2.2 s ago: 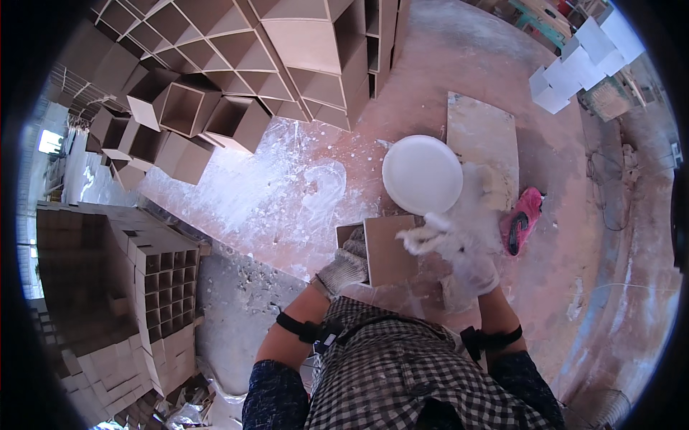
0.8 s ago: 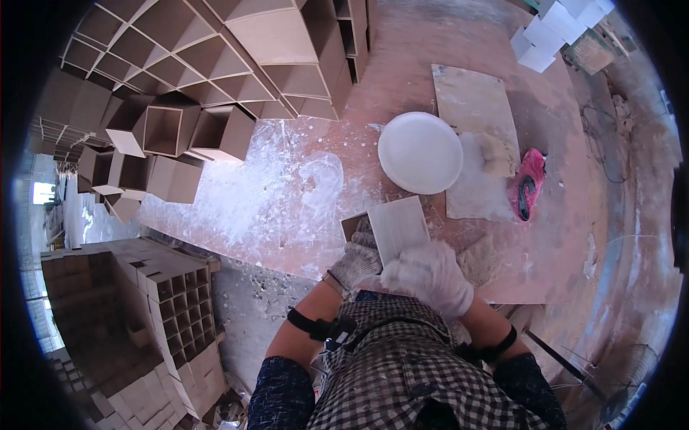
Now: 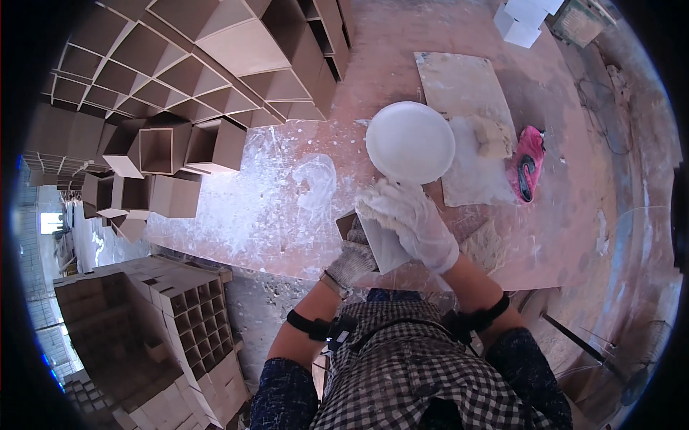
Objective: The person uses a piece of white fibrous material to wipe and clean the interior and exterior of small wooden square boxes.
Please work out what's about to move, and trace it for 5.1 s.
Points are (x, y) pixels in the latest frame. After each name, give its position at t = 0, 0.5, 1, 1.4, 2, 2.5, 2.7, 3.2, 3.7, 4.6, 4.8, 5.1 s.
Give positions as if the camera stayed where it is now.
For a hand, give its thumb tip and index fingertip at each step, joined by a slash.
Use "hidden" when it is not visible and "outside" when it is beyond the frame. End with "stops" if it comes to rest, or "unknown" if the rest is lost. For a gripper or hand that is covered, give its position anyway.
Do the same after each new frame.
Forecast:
small open wooden box: (379, 239) (375, 244) (378, 234) (390, 234) (388, 237) (390, 238) (389, 234) (394, 231) (382, 238) (359, 251) (357, 253) (348, 265)
white fibrous wad: (385, 206) (421, 251) (388, 261) (409, 263) (410, 231) (414, 210) (395, 273) (395, 270) (395, 225) (376, 202) (383, 216) (377, 263)
left hand: (393, 256)/(394, 233) (382, 246)/(394, 225) (378, 241)/(382, 225) (391, 240)/(388, 220) (397, 237)/(393, 215) (399, 242)/(396, 220) (399, 255)/(395, 222) (394, 241)/(396, 220) unknown
right hand: (384, 219)/(376, 201) (413, 274)/(404, 257) (394, 273)/(377, 260) (403, 277)/(393, 262) (418, 245)/(410, 232) (413, 235)/(408, 221) (392, 283)/(381, 268) (393, 285)/(385, 269) (405, 245)/(399, 223) (381, 217)/(371, 199) (386, 226)/(376, 208) (374, 272)/(363, 261)

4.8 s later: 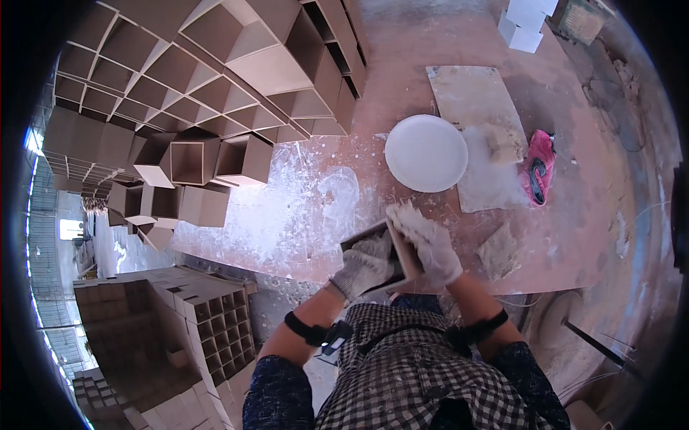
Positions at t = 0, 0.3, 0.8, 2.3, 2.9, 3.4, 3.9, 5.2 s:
small open wooden box: (382, 258) (374, 270) hidden hidden hidden hidden (383, 266) (391, 261)
white fibrous wad: (407, 221) (401, 266) (391, 259) (368, 242) (383, 246) (394, 253) (398, 293) (400, 300)
left hand: (397, 261)/(393, 236) (384, 275)/(387, 252) unknown
right hand: (409, 231)/(400, 214) (399, 275)/(388, 264) (399, 281)/(382, 269) (371, 270)/(355, 259) (388, 269)/(376, 254) (400, 274)/(391, 253) (401, 293)/(383, 281) (398, 302)/(381, 288)

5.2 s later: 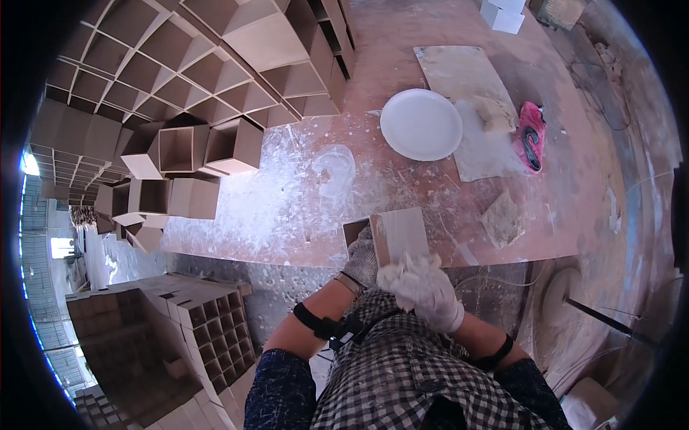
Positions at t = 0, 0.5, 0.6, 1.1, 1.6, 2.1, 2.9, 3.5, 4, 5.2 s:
small open wooden box: (390, 240) (390, 239) (385, 236) (387, 240) (382, 229) (361, 216) (364, 224) (370, 240) (383, 223) (387, 219)
white fibrous wad: (405, 277) (399, 288) (395, 258) (426, 290) (407, 279) (504, 202) (485, 161) stops
flat beige fibrous pad: (502, 219) (502, 219) (502, 219) (502, 219) (502, 219) (502, 219) (502, 219) (499, 217) (459, 182) (416, 298)
left hand: (395, 248)/(398, 232) (393, 244)/(394, 229) (397, 240)/(398, 225) (395, 249)/(388, 226) (381, 225)/(385, 209) (352, 191)/(365, 186) (346, 201)/(362, 198) (344, 215)/(360, 211) (369, 210)/(377, 206) (379, 217)/(378, 206)
right hand: (403, 280)/(385, 265) (398, 296)/(381, 283) (398, 272)/(384, 256) (425, 301)/(416, 288) (408, 285)/(397, 273) (497, 203)/(488, 184) (483, 169)/(472, 155) (499, 229)/(506, 207) (451, 193)/(450, 177) (412, 279)/(394, 265)

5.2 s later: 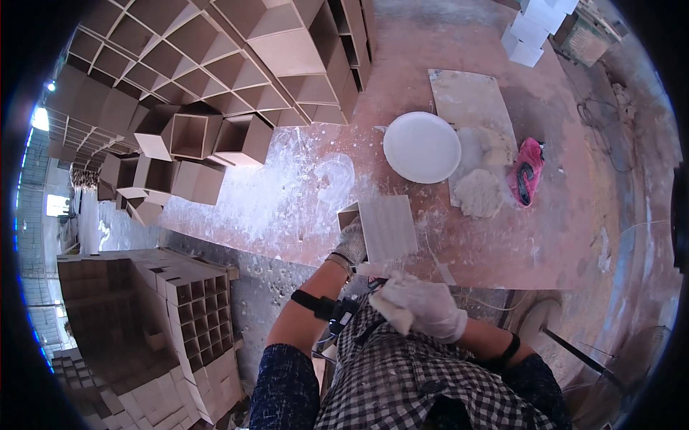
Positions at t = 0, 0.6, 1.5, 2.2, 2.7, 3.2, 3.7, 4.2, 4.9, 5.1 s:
small open wooden box: (381, 228) (381, 228) (376, 226) (361, 222) (366, 222) (372, 223) (374, 222) (376, 221) (377, 225) (371, 223)
flat beige fibrous pad: (393, 306) (429, 276) (402, 236) (385, 220) (392, 217) (409, 268) (428, 282) (398, 267) (418, 279) (441, 261)
left hand: (374, 224)/(375, 214) (373, 226)/(374, 215) (372, 220)/(377, 212) (368, 216)/(374, 207) (363, 207)/(372, 204) (370, 224)/(375, 214) unknown
right hand: (393, 289)/(379, 273) (420, 281)/(410, 262) (405, 239)/(392, 217) (388, 231)/(373, 210) (392, 227)/(382, 203) (406, 272)/(399, 251) (421, 293)/(409, 275) (394, 274)/(380, 254) (420, 289)/(408, 272) (432, 264)/(427, 261)

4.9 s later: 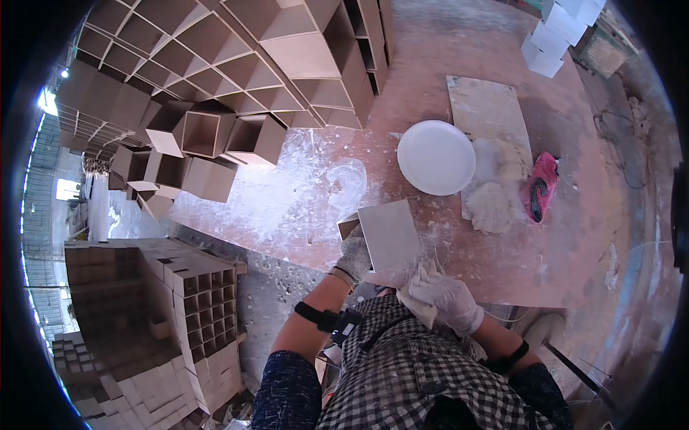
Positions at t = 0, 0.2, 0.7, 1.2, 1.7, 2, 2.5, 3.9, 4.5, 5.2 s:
small open wooden box: (383, 234) (378, 232) (382, 238) (388, 239) (390, 238) (388, 238) (386, 240) (390, 227) stops
flat beige fibrous pad: (420, 295) (442, 279) (404, 219) (401, 215) (425, 220) (416, 300) (391, 309) (420, 290) (422, 275) (444, 247)
left hand: (374, 226)/(381, 219) (374, 236)/(380, 224) (378, 219)/(388, 218) (405, 223)/(407, 205) (388, 223)/(394, 218) (380, 229)/(384, 219) (380, 228)/(388, 221) (381, 202)/(392, 206) (387, 214)/(393, 215) (398, 214)/(400, 210)
right hand: (422, 302)/(411, 285) (435, 280)/(430, 277) (400, 230)/(396, 209) (401, 230)/(394, 205) (421, 230)/(422, 207) (416, 303)/(407, 286) (393, 319)/(382, 294) (420, 300)/(412, 273) (411, 281)/(409, 260) (431, 260)/(442, 234)

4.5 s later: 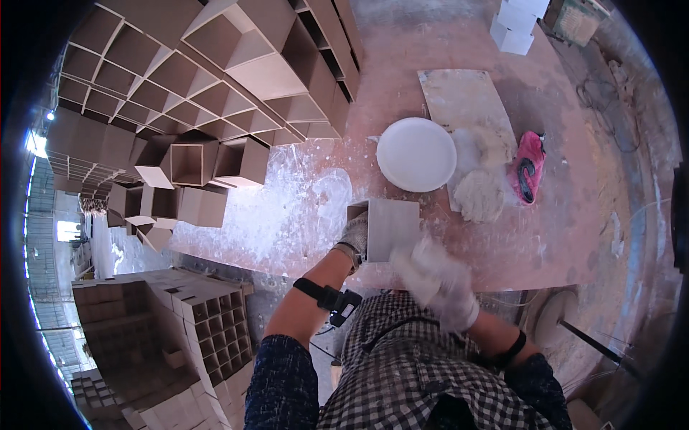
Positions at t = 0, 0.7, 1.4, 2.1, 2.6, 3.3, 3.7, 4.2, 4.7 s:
small open wooden box: (386, 229) (387, 224) (403, 223) (406, 247) stops
flat beige fibrous pad: (418, 271) (436, 240) (492, 271) (479, 232) (419, 207) (396, 216) (413, 223) stops
left hand: (380, 216)/(386, 216) (389, 214)/(391, 210) (391, 237)/(394, 226) (349, 315)/(332, 260) (435, 282)/(438, 241) (361, 272)/(346, 237) outside/(134, 394) (219, 427)/(146, 358) (210, 415)/(143, 343)
right hand: (409, 279)/(402, 258) (425, 255)/(431, 228) (476, 287)/(480, 274) (471, 254)/(474, 232) (435, 185)/(424, 172) (423, 195)/(406, 177) (427, 217)/(417, 202) (435, 222)/(427, 210) (431, 220)/(421, 208)

